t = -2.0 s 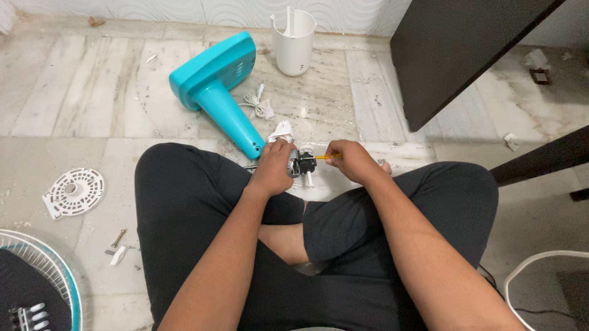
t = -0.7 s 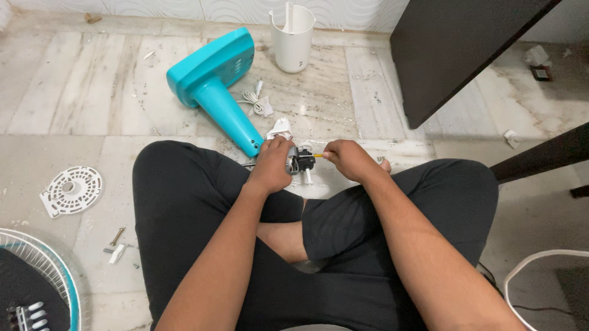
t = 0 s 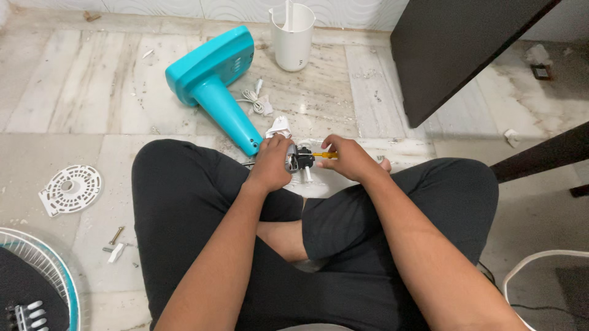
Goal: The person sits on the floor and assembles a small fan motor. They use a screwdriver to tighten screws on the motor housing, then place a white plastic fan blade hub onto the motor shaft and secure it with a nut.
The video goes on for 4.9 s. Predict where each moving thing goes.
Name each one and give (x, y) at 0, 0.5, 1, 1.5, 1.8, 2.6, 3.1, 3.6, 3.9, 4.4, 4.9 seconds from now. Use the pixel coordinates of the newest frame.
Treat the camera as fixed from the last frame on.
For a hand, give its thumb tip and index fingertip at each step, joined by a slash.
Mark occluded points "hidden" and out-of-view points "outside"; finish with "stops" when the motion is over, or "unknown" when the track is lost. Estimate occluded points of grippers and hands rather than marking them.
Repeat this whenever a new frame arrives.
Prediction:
yellow screwdriver: (323, 154) (320, 153) (321, 153) (322, 152) (321, 153) (318, 155) (316, 158) (314, 164) (318, 160) (313, 161) (311, 166)
right hand: (321, 165)/(327, 149) (325, 156)/(326, 151) (324, 158)/(327, 152) (323, 161)/(327, 149) (324, 158)/(326, 152) (321, 160)/(323, 155) (319, 163)/(320, 160) (319, 168)/(322, 171) (317, 167)/(327, 161) (316, 167)/(319, 163) (313, 170)/(319, 171)

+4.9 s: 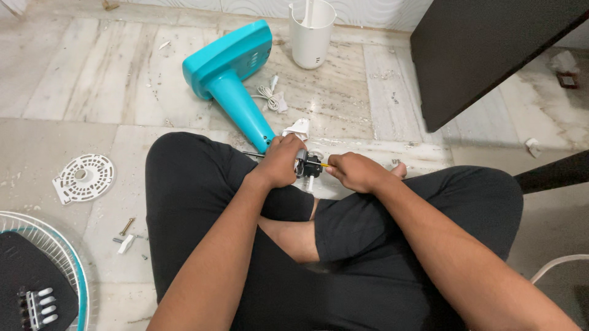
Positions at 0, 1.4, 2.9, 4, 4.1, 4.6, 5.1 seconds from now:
yellow screwdriver: (325, 165) (322, 164) (343, 148) (345, 46) (343, 32) (330, 40) (349, 44)
metal fan motor: (302, 164) (301, 162) (302, 151) (300, 157) stops
white plastic motor housing: (311, 34) (311, 34) (311, 34) (311, 34) (311, 34) (304, 54) (318, 44)
left hand: (290, 169)/(303, 150) (291, 168)/(302, 147) (301, 170)/(291, 129) (292, 60)/(276, 37) (289, 57)/(276, 37) (294, 79)/(283, 56) (300, 83)/(270, 47)
right hand: (327, 170)/(333, 172) (325, 168)/(333, 168) (335, 158)/(346, 154) (329, 51)/(332, 50) (328, 33)/(332, 37) (318, 35)/(328, 44) (346, 53)/(344, 51)

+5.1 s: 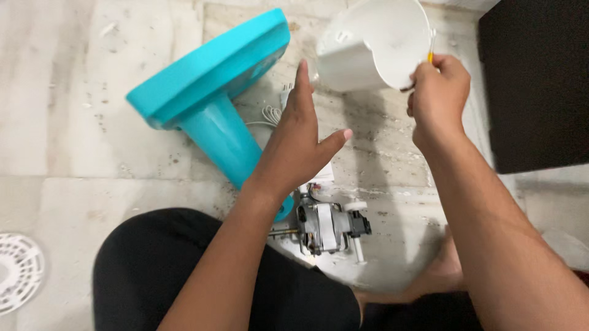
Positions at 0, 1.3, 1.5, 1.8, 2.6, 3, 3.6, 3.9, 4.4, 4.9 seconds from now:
yellow screwdriver: (430, 57) (493, 262) (477, 280) (447, 243) (397, 226) (396, 234) (423, 245) stops
metal fan motor: (324, 227) (324, 227) (324, 227) (324, 227) (324, 227) (324, 227) (328, 236) (327, 240) (379, 252) (467, 222)
white plastic motor housing: (373, 46) (392, 243) (378, 247) (366, 230) (315, 210) (334, 166) (364, 119) (355, 114) (351, 109) (377, 124)
left hand: (350, 134)/(300, 63) (352, 217)/(314, 174) (320, 225)/(297, 172) (325, 227)/(296, 173) (309, 223)/(244, 167) (314, 185)/(260, 128) (337, 148)/(302, 98) (319, 128)/(289, 100) (307, 111)/(283, 96) (331, 117)/(297, 106)
right hand: (421, 72)/(416, 64) (447, 238)/(451, 206) (435, 247)/(441, 214) (413, 226)/(418, 194) (393, 232)/(404, 203) (387, 232)/(398, 203) (330, 281)/(313, 218) (331, 277)/(316, 223) (398, 305)/(373, 233) (563, 222)/(477, 172)

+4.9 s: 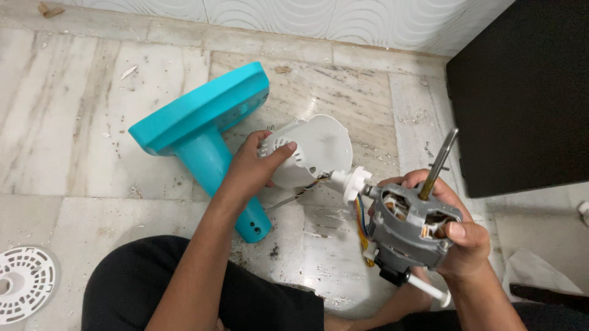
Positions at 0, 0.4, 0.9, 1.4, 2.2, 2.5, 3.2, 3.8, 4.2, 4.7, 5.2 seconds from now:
metal fan motor: (410, 230) (405, 243) (387, 233) (338, 233) (256, 147) (277, 143) (286, 161) (299, 175) (317, 184) (320, 191) (336, 195)
white plastic motor housing: (308, 152) (326, 172) (344, 185) (344, 185) (339, 205) (319, 184) (330, 183) (331, 198) (336, 208) (331, 212) (328, 212)
teal fan base: (201, 131) (201, 131) (201, 131) (201, 131) (179, 114) (179, 113) (192, 115) (192, 115) (192, 115) (195, 115) (198, 115)
left hand: (293, 145)/(271, 135) (304, 152)/(288, 150) (286, 134)/(277, 145) (304, 269)/(316, 215) (282, 192)/(259, 131) (293, 185)/(262, 115) (299, 200)/(279, 126) (309, 217)/(295, 134) (323, 219)/(313, 151) (321, 225)/(310, 144) (322, 234)/(299, 162)
right hand: (447, 223)/(403, 187) (450, 236)/(391, 200) (429, 234)/(378, 192) (383, 245)/(337, 196) (399, 199)/(394, 134) (357, 237)/(375, 150) (318, 222)/(348, 158) (313, 236)/(329, 164) (316, 233)/(336, 166) (362, 179)/(338, 182) (386, 172)/(363, 185)

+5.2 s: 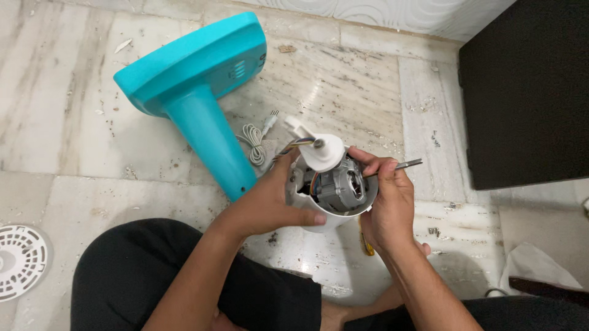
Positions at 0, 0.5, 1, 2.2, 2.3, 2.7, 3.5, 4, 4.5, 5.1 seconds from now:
metal fan motor: (338, 184) (339, 176) (330, 180) (330, 176) (332, 175) (347, 181) (357, 189) (346, 183) (354, 186) (357, 193)
white plastic motor housing: (329, 198) (327, 193) (327, 193) (330, 191) (331, 191) (338, 194) (348, 195) (343, 197) (345, 197) (350, 200)
teal fan base: (193, 90) (191, 93) (191, 91) (181, 103) (181, 103) (186, 94) (196, 81) (198, 82) stops
left hand: (322, 222)/(301, 147) (317, 216)/(308, 153) (304, 216)/(296, 166) (337, 219)/(296, 146) (336, 220)/(298, 146) (336, 227)/(307, 151) (343, 229)/(315, 154) (344, 231)/(321, 149) (340, 234)/(321, 155) (339, 231)/(326, 155)
right hand: (393, 159)/(367, 173) (392, 158)/(365, 171) (353, 179)/(351, 179) (353, 185)/(351, 189) (359, 183)/(352, 188) (386, 161)/(371, 176) (418, 146)/(384, 179) (383, 152)/(364, 183) (387, 150)/(370, 183) (400, 149)/(375, 182)

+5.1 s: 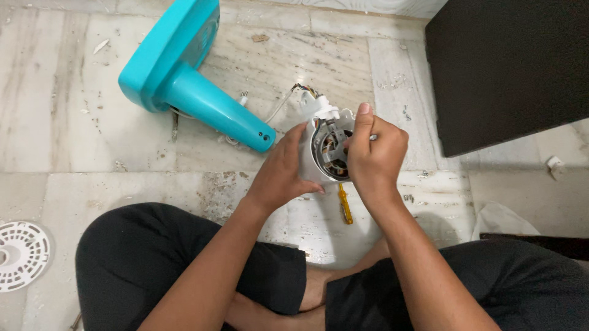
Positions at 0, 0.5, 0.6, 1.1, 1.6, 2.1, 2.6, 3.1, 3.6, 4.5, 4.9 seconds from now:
metal fan motor: (334, 151) (331, 157) (327, 157) (318, 149) (331, 166) (320, 182) (307, 223) (319, 204) (289, 238) hidden hidden
white plastic motor housing: (327, 154) (326, 160) (325, 160) (323, 144) (319, 163) (319, 176) (307, 218) (307, 209) (284, 242) (239, 233) (239, 233)
round white slotted cover: (16, 256) (16, 256) (16, 256) (16, 256) (16, 256) (16, 256) (16, 256) (16, 256) (16, 256) outside (15, 239)
left hand: (324, 193)/(305, 122) (334, 195)/(311, 118) (331, 194)/(312, 120) (337, 177)/(291, 110) (305, 209)/(252, 164) (295, 254)/(278, 210) (314, 262)/(279, 208) (301, 249)/(256, 200) (245, 217)/(205, 175) outside outside
right hand: (366, 105)/(350, 141) (346, 113)/(343, 141) (332, 118)/(340, 142) (324, 148)/(324, 138) (341, 153)/(343, 143) (339, 166)/(339, 164) (315, 207)/(318, 195) (334, 209)/(345, 189) (291, 226)/(289, 211) outside (12, 287)/(11, 252)

